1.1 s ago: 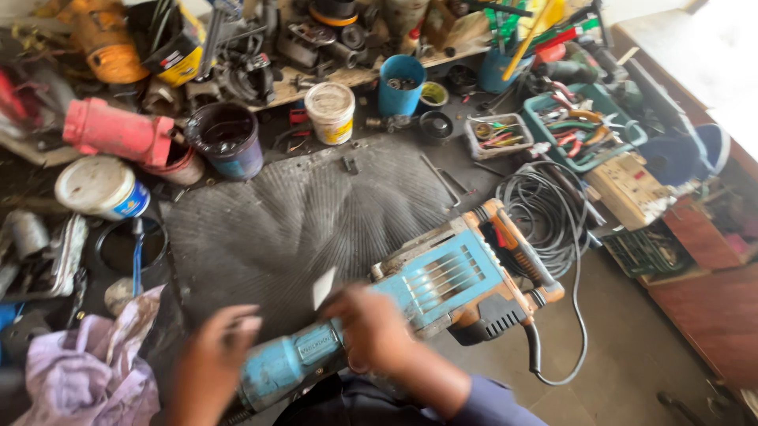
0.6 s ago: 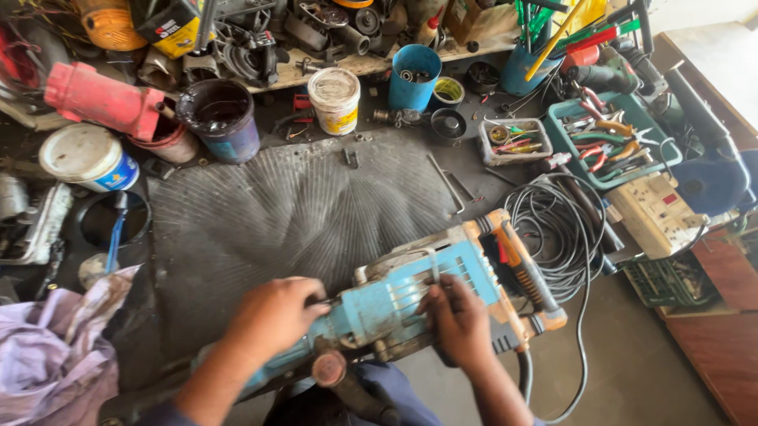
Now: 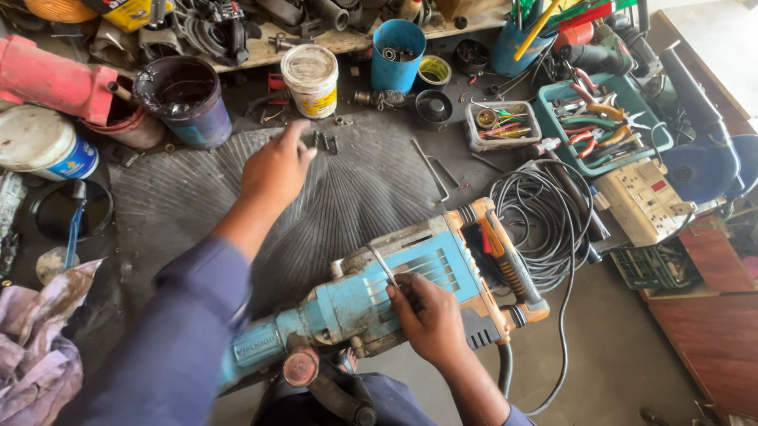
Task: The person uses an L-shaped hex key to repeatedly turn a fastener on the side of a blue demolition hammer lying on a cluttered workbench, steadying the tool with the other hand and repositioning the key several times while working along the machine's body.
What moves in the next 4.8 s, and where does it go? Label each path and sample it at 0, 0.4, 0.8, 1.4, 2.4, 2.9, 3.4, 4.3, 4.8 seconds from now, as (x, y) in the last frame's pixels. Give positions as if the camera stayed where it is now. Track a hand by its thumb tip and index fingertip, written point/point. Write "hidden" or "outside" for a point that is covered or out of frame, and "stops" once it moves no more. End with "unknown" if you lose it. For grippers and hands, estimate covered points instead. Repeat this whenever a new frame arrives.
blue demolition hammer: (361, 303) (348, 305) (351, 303) (348, 302) (353, 297) (347, 294) (345, 305) stops
L-shaped silver hex key: (385, 269) (381, 270) (390, 264) (406, 245) (393, 245) (397, 236) (403, 282) (308, 357) (317, 337)
left hand: (319, 152)/(311, 128) (294, 370)/(293, 349) outside/(343, 397) (347, 424)/(355, 364) (253, 316)/(259, 315) outside outside (310, 370)/(326, 361) (320, 345)/(338, 346)
right hand: (391, 291)/(396, 283) (387, 292)/(394, 282) (395, 285)/(400, 275) (407, 266)/(408, 266) (392, 265)/(402, 255) (399, 258)/(407, 252) (387, 309)/(404, 312) (415, 310)/(418, 274) (407, 311)/(405, 261)

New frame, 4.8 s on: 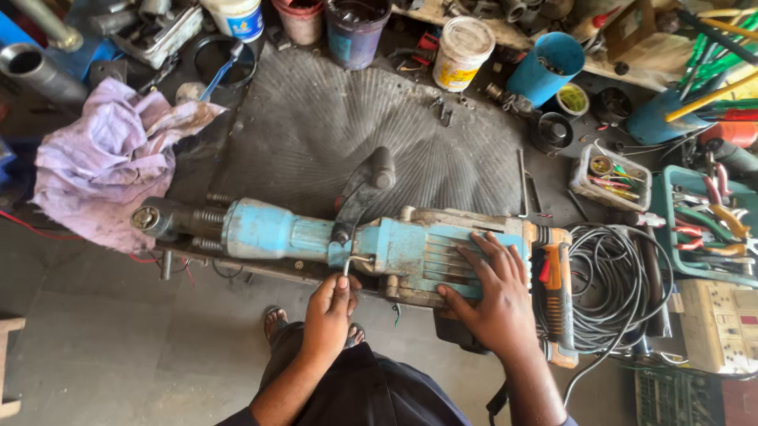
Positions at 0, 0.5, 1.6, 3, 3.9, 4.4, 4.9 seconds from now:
L-shaped silver hex key: (346, 272) (341, 270) (334, 300) (347, 303) (358, 316) (348, 322) (363, 305)
left hand: (345, 279)/(358, 290) (345, 272)/(355, 282) (342, 278)/(356, 286) (331, 292)/(336, 315) (351, 313)/(354, 332) (319, 299)/(341, 307) (264, 292)/(255, 288)
right hand: (441, 289)/(464, 245) (438, 287)/(465, 240) (437, 287)/(464, 241) (423, 332)/(422, 266) (440, 326)/(430, 277) (411, 352)/(395, 326) (349, 377)/(356, 366)

